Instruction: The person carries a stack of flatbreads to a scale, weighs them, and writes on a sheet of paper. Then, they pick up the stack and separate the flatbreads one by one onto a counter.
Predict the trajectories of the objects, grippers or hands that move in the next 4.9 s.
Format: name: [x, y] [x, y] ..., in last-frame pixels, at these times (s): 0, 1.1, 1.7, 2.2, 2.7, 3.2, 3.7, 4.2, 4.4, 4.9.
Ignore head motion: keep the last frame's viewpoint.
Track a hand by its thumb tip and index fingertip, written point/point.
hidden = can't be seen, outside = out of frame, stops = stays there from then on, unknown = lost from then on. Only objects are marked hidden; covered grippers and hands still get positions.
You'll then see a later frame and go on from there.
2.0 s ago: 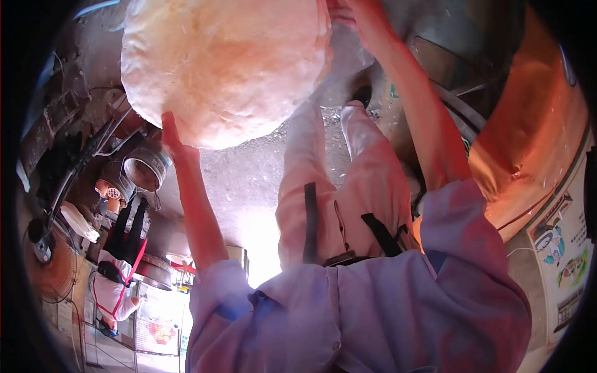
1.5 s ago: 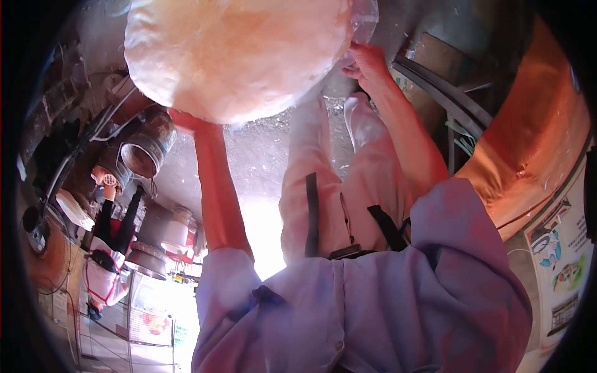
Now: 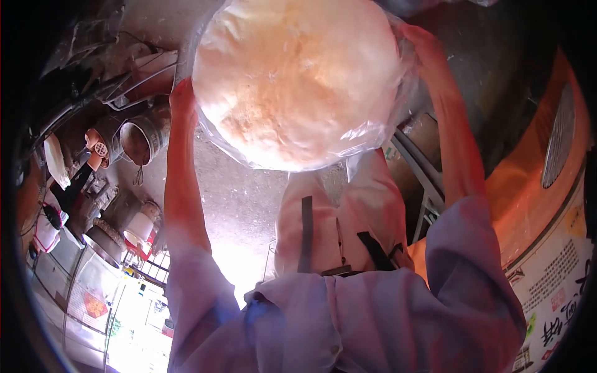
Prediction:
large clear plastic bag: [297, 93] [296, 86] [290, 82] [310, 71] [287, 99] [282, 98] [279, 97] [277, 93] [275, 94] [273, 83]
left hand: [191, 76]/[196, 75] [186, 65]/[192, 65] [178, 101]/[180, 99] [382, 173]/[376, 143] [253, 183]/[249, 178] [222, 151]/[213, 152] [198, 151]/[202, 156] [184, 114]/[167, 110] [187, 98]/[178, 78] [152, 38]/[168, 40]
right hand: [402, 29]/[396, 29] outside [389, 7]/[397, 5] [433, 94]/[431, 72] [397, 101]/[394, 79] [396, 100]/[395, 79] [398, 100]/[397, 80] [403, 98]/[402, 78] [400, 96]/[400, 77] [407, 92]/[407, 75]

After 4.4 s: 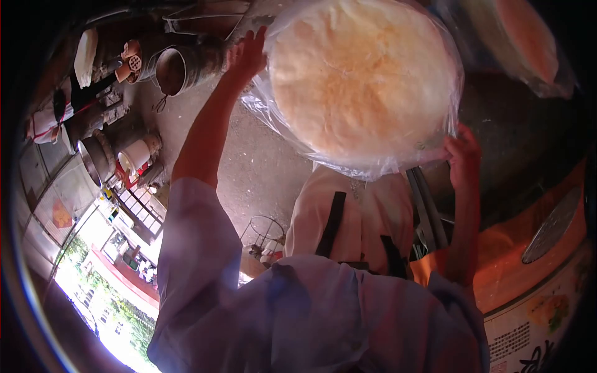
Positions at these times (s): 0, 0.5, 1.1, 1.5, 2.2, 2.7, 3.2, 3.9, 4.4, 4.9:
large clear plastic bag: [354, 89] [359, 85] [353, 83] [382, 68] stops
round slatted rack: [552, 226] [552, 226] [552, 226] [552, 226] [562, 227] [399, 76] [380, 78] [352, 75] stops
left hand: [262, 51]/[263, 30] outside outside [336, 46]/[333, 19] [420, 152]/[431, 128] [378, 223]/[378, 213] [423, 155]/[423, 125] [492, 125]/[490, 107] [551, 75]/[545, 62] [531, 57]/[521, 54]
right hand: [447, 138]/[452, 124] [453, 138]/[457, 125] [465, 65]/[468, 69] [488, 158]/[495, 159] [549, 236]/[551, 225] [457, 149]/[449, 145] [506, 176]/[505, 163] [574, 184]/[585, 195] [580, 167]/[586, 169] unknown

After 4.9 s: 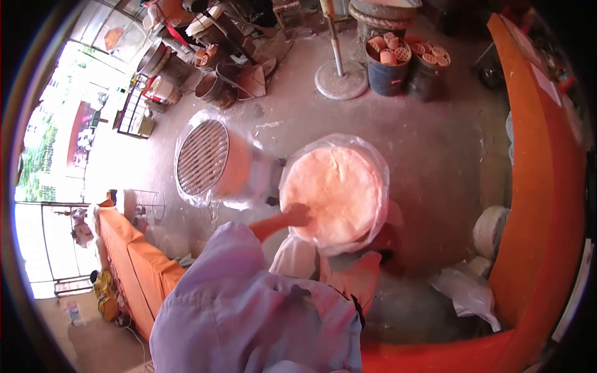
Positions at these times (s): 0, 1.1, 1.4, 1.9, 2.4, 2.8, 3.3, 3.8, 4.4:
left hand: [311, 219]/[306, 214] [441, 128]/[439, 130] [436, 96]/[435, 98] [460, 82]/[460, 85] [455, 24]/[455, 26] [458, 19]/[456, 21] [446, 2]/[445, 4] outside outside
right hand: [353, 301]/[364, 298] [480, 251]/[477, 255] [497, 194]/[495, 197] [531, 96]/[530, 98] [517, 61]/[517, 62] [506, 16]/[506, 16] [496, 11]/[497, 13] [495, 12]/[498, 15] [495, 2]/[496, 4]

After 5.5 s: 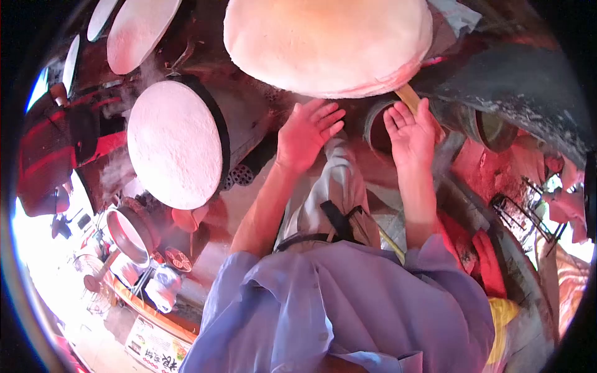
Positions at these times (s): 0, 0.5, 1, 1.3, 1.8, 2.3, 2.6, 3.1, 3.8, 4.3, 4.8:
stack of pale flatbreads: [326, 39] [326, 39] [322, 15] [323, 16] [326, 10] [205, 95] [160, 230] [184, 259] [193, 288] [194, 307] [178, 311]
left hand: [296, 104]/[324, 100] [287, 90]/[313, 83] [264, 71]/[308, 54] [243, 69]/[276, 47] [232, 54]/[252, 33] [154, 236]/[144, 207] [168, 306]/[160, 292] [189, 301]/[189, 294] [205, 310]/[207, 305] [202, 323]/[204, 320] [186, 324]/[188, 320]
right hand: [428, 104]/[408, 103] [430, 100]/[410, 99] [443, 52]/[396, 45] [428, 23]/[405, 23] [402, 34]/[401, 22] [246, 91]/[253, 31] [135, 271]/[131, 242] [157, 271]/[157, 263] [173, 299]/[174, 297] [177, 311]/[178, 309] [165, 313]/[166, 311]

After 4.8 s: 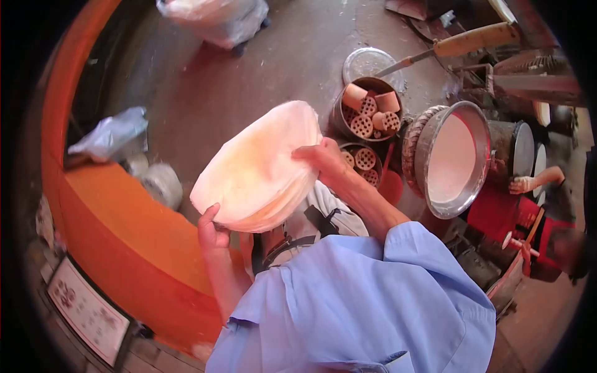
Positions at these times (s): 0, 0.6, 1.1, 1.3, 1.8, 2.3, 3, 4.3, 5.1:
stack of pale flatbreads: [258, 168] outside outside outside outside hidden [544, 73] [547, 82] [545, 85]
stack of pale flatbreads: hidden hidden hidden hidden [538, 64] [538, 64] [538, 64] [541, 76] [541, 80]
left hand: [216, 205]/[215, 193] outside outside outside outside unknown
right hand: [295, 154]/[292, 146] outside/[345, 3] outside outside outside unknown

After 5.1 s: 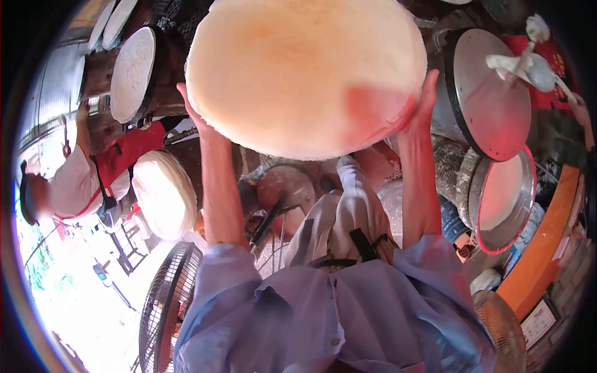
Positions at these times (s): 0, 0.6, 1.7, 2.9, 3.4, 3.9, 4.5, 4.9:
stack of pale flatbreads: [306, 67] [295, 116] [304, 298] [199, 336] [157, 314] [131, 289] [115, 272] [118, 261]
stack of pale flatbreads: [306, 89] [299, 135] [311, 296] [202, 336] [159, 315] [133, 289] [116, 273] [119, 262]
left hand: [179, 88]/[208, 61] [166, 135]/[187, 113] [281, 319]/[282, 311] [210, 350]/[206, 343] [161, 327]/[158, 321] [134, 302]/[132, 297] [117, 286]/[115, 281] [133, 287]/[134, 283]
right hand: [440, 73]/[395, 56] [487, 104]/[441, 59] [315, 278]/[309, 275] [174, 336]/[181, 336] [139, 313]/[144, 312] [115, 286]/[120, 285] [100, 272]/[104, 271] [106, 255]/[109, 251]

